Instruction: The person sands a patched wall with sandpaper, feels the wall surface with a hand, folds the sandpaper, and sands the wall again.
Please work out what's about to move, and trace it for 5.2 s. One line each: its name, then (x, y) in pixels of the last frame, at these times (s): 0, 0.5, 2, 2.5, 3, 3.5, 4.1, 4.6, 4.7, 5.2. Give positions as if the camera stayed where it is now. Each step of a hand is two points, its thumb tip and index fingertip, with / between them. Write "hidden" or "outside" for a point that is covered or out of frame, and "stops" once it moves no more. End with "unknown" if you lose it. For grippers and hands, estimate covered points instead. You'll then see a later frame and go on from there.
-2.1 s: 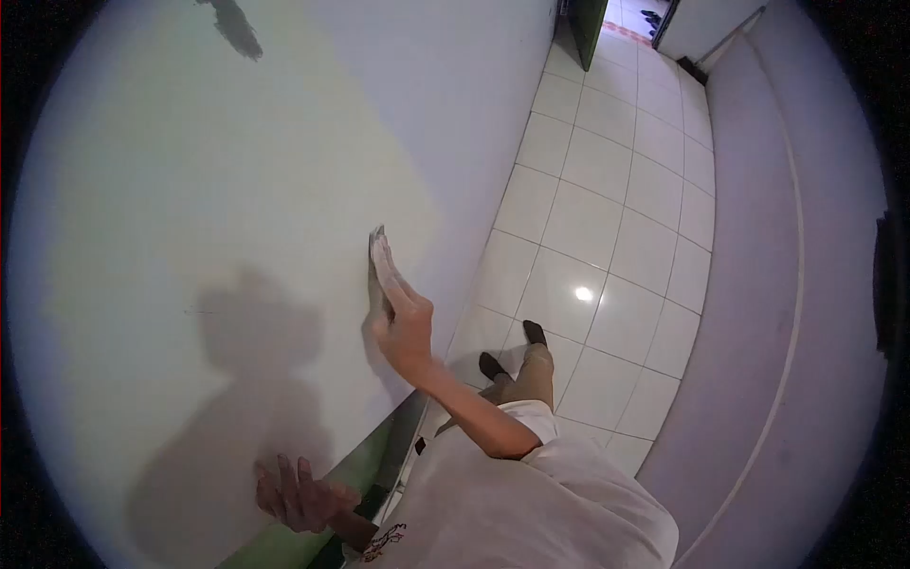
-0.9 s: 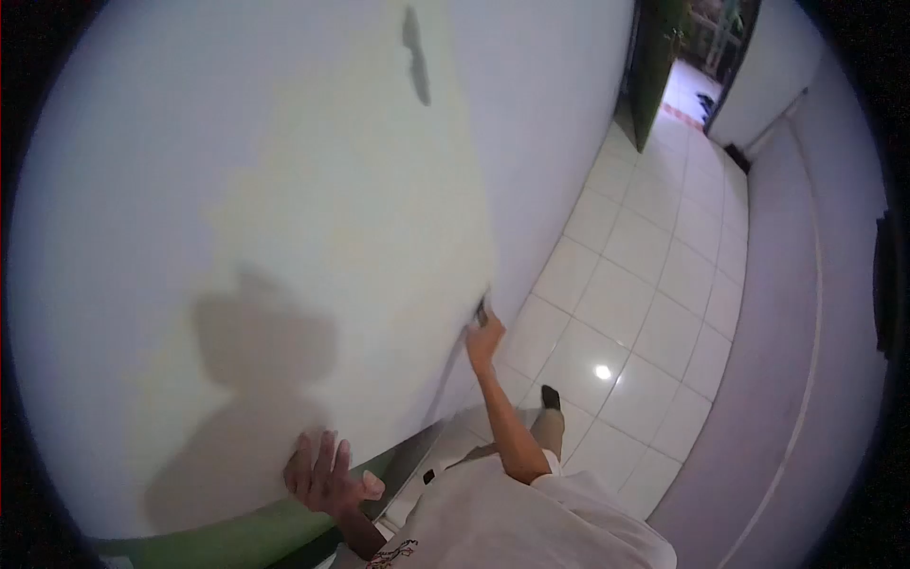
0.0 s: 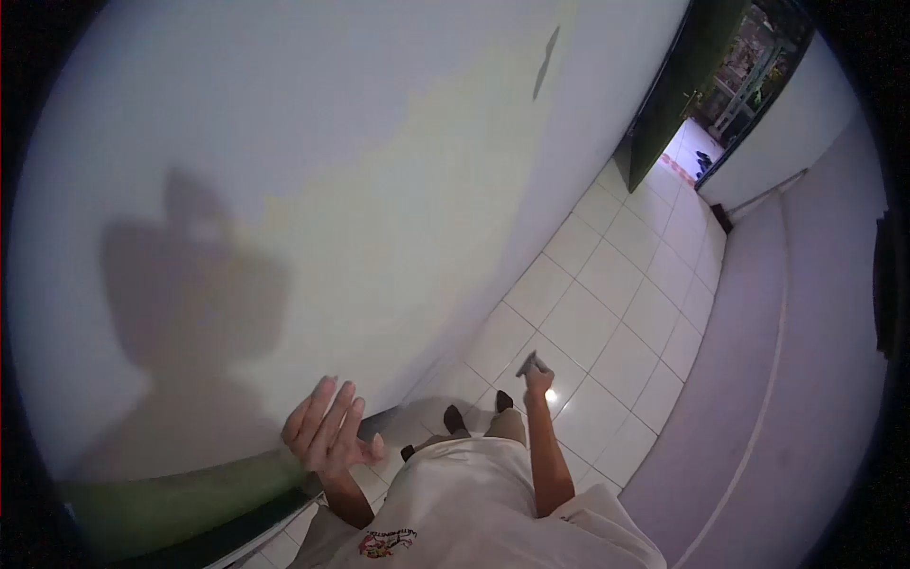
folded brown sandpaper: (529, 364) (478, 261) (466, 265) (463, 316) (470, 252) (469, 304) (465, 294) (462, 308) (467, 285) (471, 303)
left hand: (374, 436)/(357, 397) (379, 428)/(360, 395) (391, 434)/(369, 395) (393, 431)/(370, 396) (380, 443)/(367, 408) (366, 445)/(356, 418) (370, 437)/(360, 410) (372, 444)/(362, 416) (371, 447)/(364, 417) (384, 440)/(374, 408)
right hand: (529, 360)/(530, 355) (471, 308)/(483, 268) (456, 310)/(468, 266) (460, 322)/(468, 311) (461, 310)/(478, 260) (466, 306)/(471, 294) (459, 322)/(465, 286) (461, 305)/(462, 289) (464, 292)/(474, 266) (469, 321)/(480, 284)

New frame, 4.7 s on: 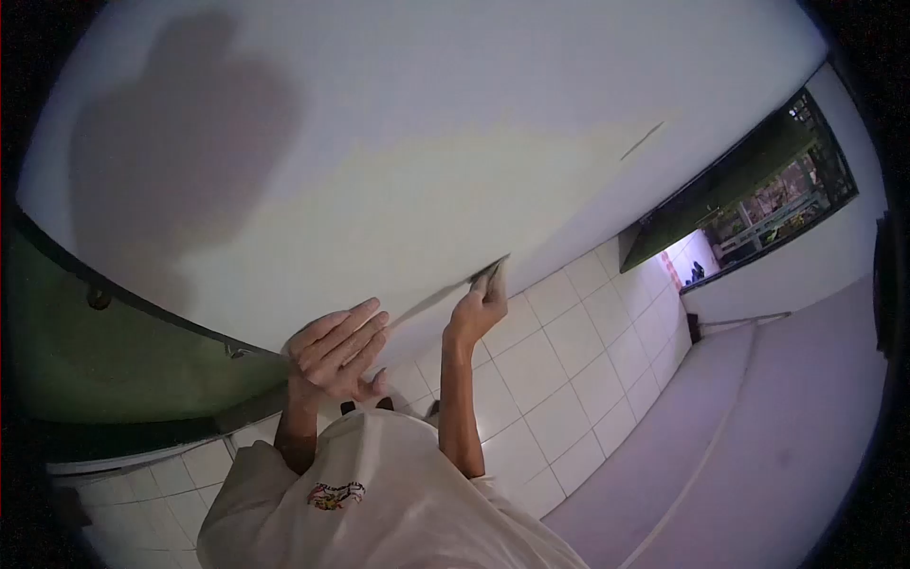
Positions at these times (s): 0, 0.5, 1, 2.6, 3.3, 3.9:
folded brown sandpaper: (491, 269) (477, 291) (459, 301) (565, 407) (531, 383) (531, 376)
left hand: (379, 362)/(381, 333) (391, 361)/(390, 330) (393, 349)/(407, 314) (554, 326)/(573, 305) (579, 337)/(579, 311) (579, 345)/(581, 324)
right hand: (487, 272)/(501, 256) (467, 306)/(493, 276) (460, 307)/(472, 296) (566, 403)/(563, 400) (536, 382)/(532, 376) (537, 375)/(532, 367)

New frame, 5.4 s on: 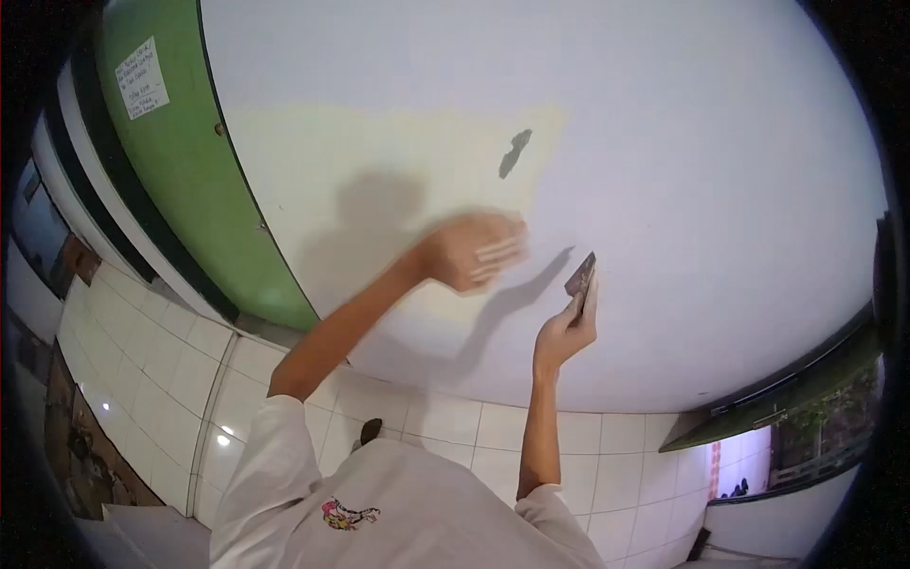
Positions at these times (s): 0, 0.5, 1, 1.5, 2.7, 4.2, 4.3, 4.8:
folded brown sandpaper: (580, 276) (585, 246) (566, 181) (554, 198) (572, 160) (554, 213) (564, 183) (575, 147)
left hand: (489, 262)/(518, 241) (499, 308)/(534, 284) (424, 185)/(440, 151) (426, 187)/(440, 151) (430, 191)/(441, 155) (421, 179)/(438, 151) (420, 178)/(438, 150) (425, 184)/(436, 153)
right hand: (581, 295)/(595, 268) (590, 267)/(601, 236) (559, 222)/(559, 175) (544, 241)/(538, 195) (564, 206)/(554, 157) (544, 244)/(535, 209) (555, 213)/(544, 177) (567, 194)/(556, 142)

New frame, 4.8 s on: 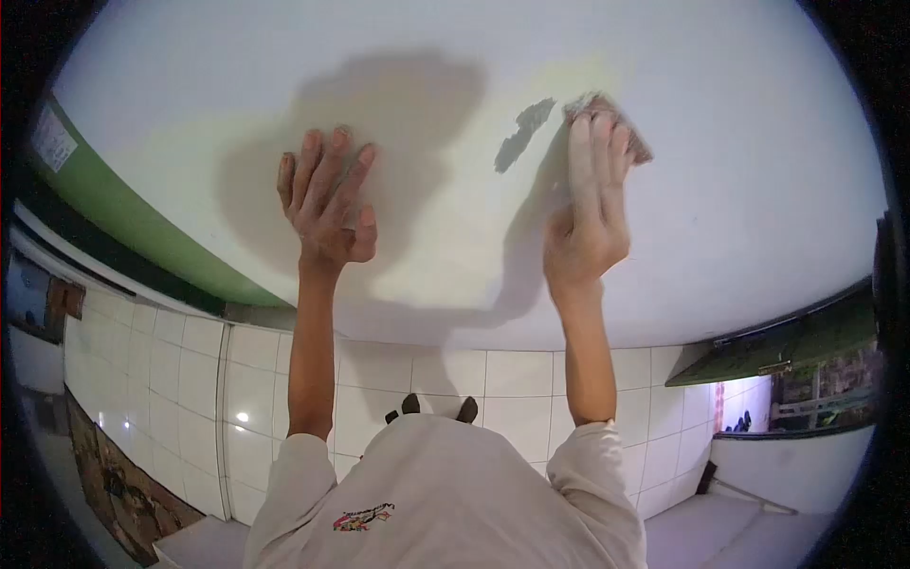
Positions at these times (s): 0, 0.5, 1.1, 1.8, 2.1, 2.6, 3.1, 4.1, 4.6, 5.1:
folded brown sandpaper: (609, 127) (525, 254) (671, 52) (524, 260) (547, 222) (647, 93) (516, 270) (579, 192) (552, 219) (691, 39)
left hand: (366, 204)/(377, 149) (371, 204)/(369, 149) (368, 209)/(370, 154) (385, 212)/(376, 158) stops
right hand: (590, 196)/(581, 123) (514, 281)/(506, 258) (656, 150)/(640, 46) (514, 294)/(509, 263) (532, 253)/(529, 218) (617, 177)/(626, 87) (501, 295)/(497, 267) (521, 235)/(550, 191) (500, 247)/(526, 214) (613, 87)/(663, 30)

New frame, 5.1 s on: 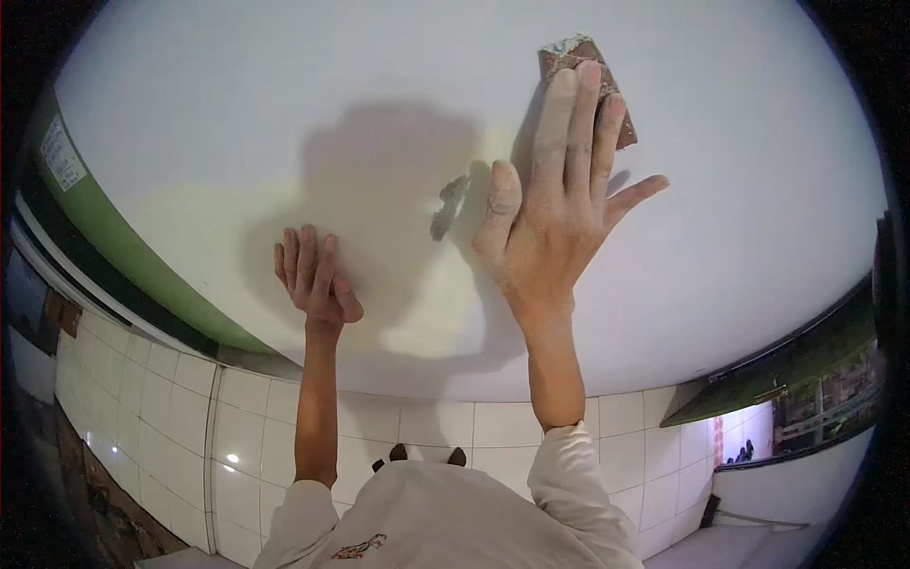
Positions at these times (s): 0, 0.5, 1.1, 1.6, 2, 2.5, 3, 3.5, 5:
folded brown sandpaper: (587, 88) (490, 322) (579, 136) (492, 317) (516, 272) (572, 175) (492, 316) (564, 139) (553, 207)
right hand: (503, 159)/(562, 85) (449, 340)/(475, 312) (474, 184)/(543, 120) (452, 334)/(472, 304) (459, 295)/(485, 261) (493, 227)/(542, 167) (450, 330)/(464, 306) (480, 205)/(515, 138) (479, 254)/(505, 203)

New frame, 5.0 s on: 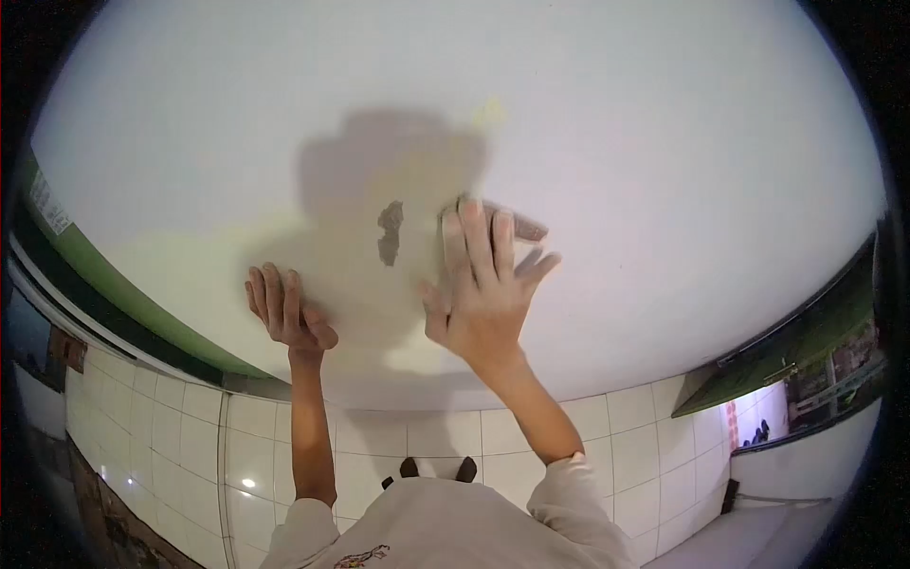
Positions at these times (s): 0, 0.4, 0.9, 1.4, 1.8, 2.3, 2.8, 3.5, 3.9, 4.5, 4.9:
folded brown sandpaper: (499, 220) (473, 312) (488, 164) (461, 337) (470, 307) (481, 186) (466, 327) (476, 217) (461, 332) (473, 126) (460, 347)
right hand: (425, 280)/(444, 224) (428, 331)/(443, 311) (405, 240)/(437, 162) (424, 356)/(436, 336) (415, 330)/(437, 303) (400, 254)/(439, 180) (421, 344)/(437, 321) (396, 280)/(426, 215) (422, 350)/(430, 328) (388, 219)/(433, 124) (426, 356)/(433, 338)

